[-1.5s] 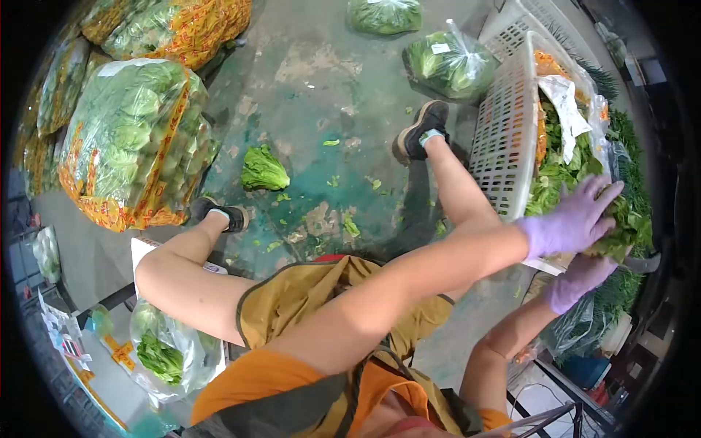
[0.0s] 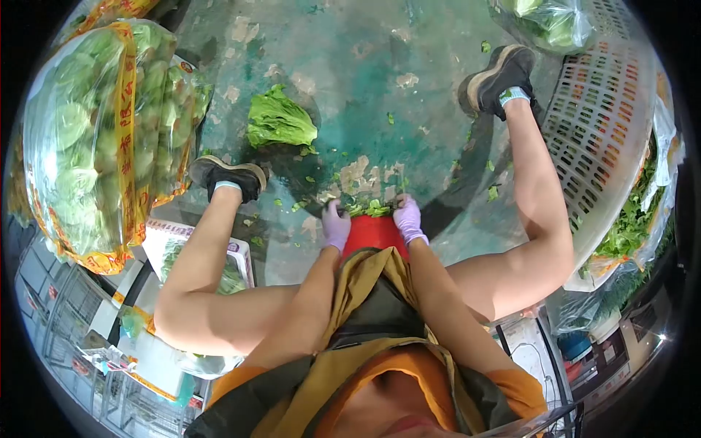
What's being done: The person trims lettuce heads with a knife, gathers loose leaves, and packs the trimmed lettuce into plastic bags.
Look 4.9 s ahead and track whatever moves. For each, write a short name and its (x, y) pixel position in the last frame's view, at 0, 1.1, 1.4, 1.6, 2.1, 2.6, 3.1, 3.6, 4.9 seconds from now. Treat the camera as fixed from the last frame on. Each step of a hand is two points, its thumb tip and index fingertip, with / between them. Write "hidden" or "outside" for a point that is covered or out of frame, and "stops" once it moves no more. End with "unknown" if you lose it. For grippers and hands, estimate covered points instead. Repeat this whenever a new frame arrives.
green lettuce head: (280, 120) (280, 120) (280, 120) (269, 110) (240, 186) (195, 385) (323, 401) (308, 374) (301, 377)
wooden-handled knife: (402, 186) (509, 296) (549, 347) (484, 299) (234, 315) (215, 390) hidden hidden (40, 265)
large clear bag of lettuce: (203, 312) (203, 312) (203, 312) (203, 312) (203, 312) (203, 312) (203, 312) (203, 312) (203, 339)
left hand: (345, 211)/(339, 202) (624, 270)/(651, 225) (316, 113)/(265, 144) (295, 109)/(245, 136) (220, 234)/(223, 222) (213, 416)/(194, 398) (317, 412)/(330, 405) (302, 384)/(316, 385) (212, 416)/(209, 409)
right hand: (399, 209)/(397, 199) (629, 319)/(644, 304) (573, 270)/(586, 235) (519, 239)/(528, 203) (201, 276)/(185, 236) (182, 374)/(153, 354) (63, 277)/(50, 263) (102, 296)/(88, 286) (165, 412)/(166, 405)

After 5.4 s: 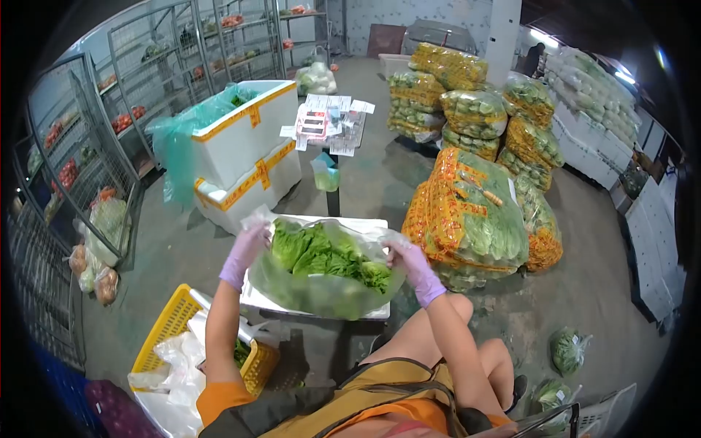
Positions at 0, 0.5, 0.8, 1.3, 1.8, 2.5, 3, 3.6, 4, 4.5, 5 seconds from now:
large clear bag of lettuce: (325, 266) (341, 258) (405, 336) (469, 380) (469, 382) (467, 364) (462, 356) (460, 367) (464, 363) (458, 354) (458, 351)
left hand: (262, 223)/(269, 224) (212, 166)/(207, 171) (203, 144)/(218, 141) (396, 354)/(405, 333) (525, 422)/(546, 395) (539, 363)/(542, 353) (466, 355)/(467, 350) (504, 342)/(498, 348) (530, 330)/(519, 337) (518, 335)/(522, 328) (446, 309)/(448, 303)
right hand: (392, 240)/(384, 241) (480, 202)/(477, 207) unknown

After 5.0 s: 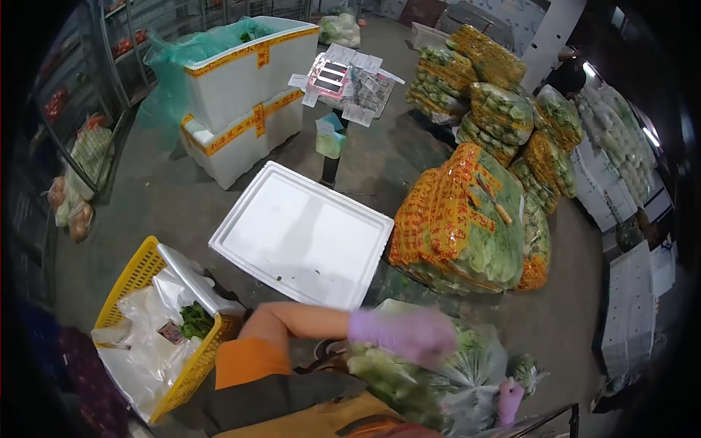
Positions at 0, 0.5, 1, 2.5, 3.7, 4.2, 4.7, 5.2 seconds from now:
green lettuce head: (196, 320) (196, 320) (196, 320) (196, 320) (196, 320) (202, 315) (155, 305) (311, 268)
large clear bag of lettuce: (429, 370) (423, 360) (424, 373) (534, 401) hidden hidden (522, 389) (522, 389)
white paper label: (298, 81) (371, 176) (465, 321) hidden hidden hidden hidden hidden
left hand: (439, 352)/(442, 344) (313, 86)/(310, 73) (437, 327)/(442, 314) (470, 354)/(468, 349) (174, 330)/(167, 328) (209, 324)/(193, 301) (146, 307)/(139, 300) (306, 262)/(305, 256)
right hand: (506, 379)/(502, 393) (503, 380)/(500, 388) (503, 375)/(498, 384) (565, 401)/(560, 400) (424, 264)/(417, 266) (404, 270)/(398, 272) (391, 279)/(384, 281) (361, 295)/(373, 271)

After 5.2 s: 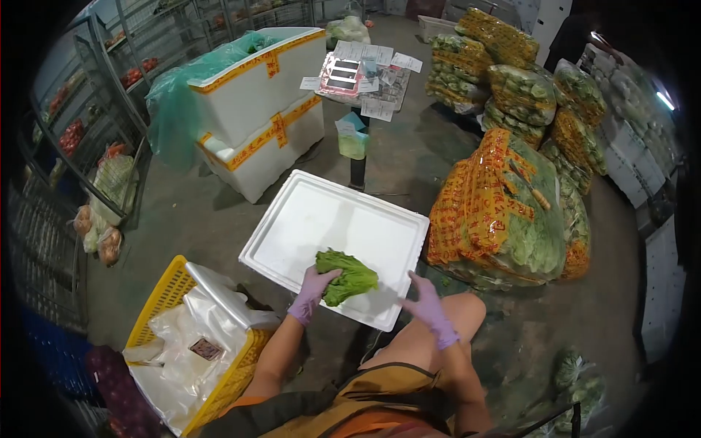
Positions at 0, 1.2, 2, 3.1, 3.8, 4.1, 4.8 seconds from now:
green lettuce head: (346, 276) (347, 259) stops
empty clear plastic bag: hidden (163, 405) (234, 365) (307, 309) (291, 298) (279, 329) (278, 358)
left hand: (339, 270)/(338, 264) (184, 415)/(178, 414) (314, 385)/(306, 374) (270, 299)/(272, 291) (276, 327)/(282, 318) (305, 328)/(312, 320) (296, 326)/(304, 319)
right hand: (399, 300)/(411, 274) (365, 316)/(367, 305) (308, 336)/(302, 320) (342, 279)/(344, 288) (341, 282)/(343, 277) (332, 310)/(329, 305) (338, 325)/(335, 322)

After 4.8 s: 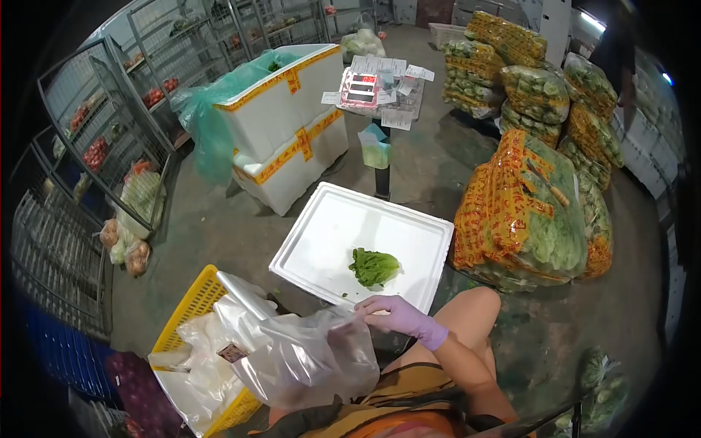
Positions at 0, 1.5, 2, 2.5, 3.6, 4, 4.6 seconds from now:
empty clear plastic bag: (307, 356) (333, 318) (338, 272) (337, 280) (402, 311) (362, 315) (272, 321)
left hand: (325, 326)/(333, 319) (354, 307)/(351, 304) (290, 315)/(274, 296) (286, 282)/(284, 277) (385, 314)/(374, 289) (342, 282)/(338, 267) (392, 267)/(380, 240)
right hand: (366, 323)/(363, 321) (346, 321)/(353, 314) (397, 232)/(399, 232) (391, 231)/(388, 231) (461, 240)/(442, 238) (462, 253)/(458, 241) (298, 347)/(298, 325)

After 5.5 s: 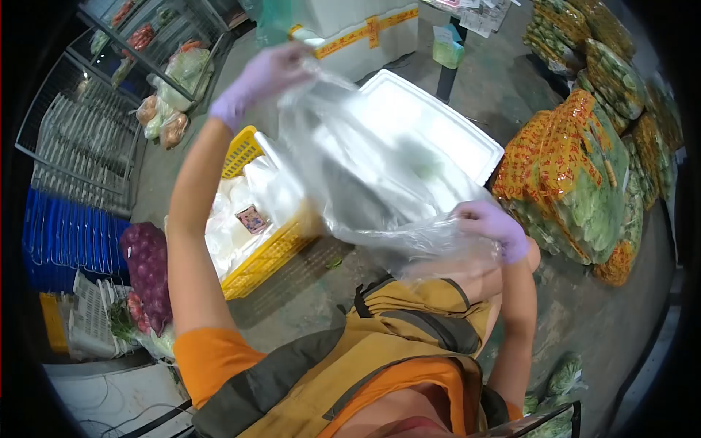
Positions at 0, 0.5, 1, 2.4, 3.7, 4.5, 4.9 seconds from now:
empty clear plastic bag: (372, 181) (502, 252) outside hidden hidden hidden hidden
empty clear plastic bag: hidden hidden hidden (201, 267) (422, 166) (396, 149) (352, 170)
left hand: (307, 70)/(313, 52) (484, 279)/(493, 266) (501, 388)/(512, 390) (196, 295)/(193, 292) (352, 179)/(350, 176) (362, 169)/(370, 173) (370, 174)/(363, 177)
right hand: (459, 226)/(453, 221) (521, 283)/(549, 251) outside (545, 303)/(553, 286) (490, 167)/(471, 168) (458, 138)/(451, 139) (382, 178)/(386, 175)

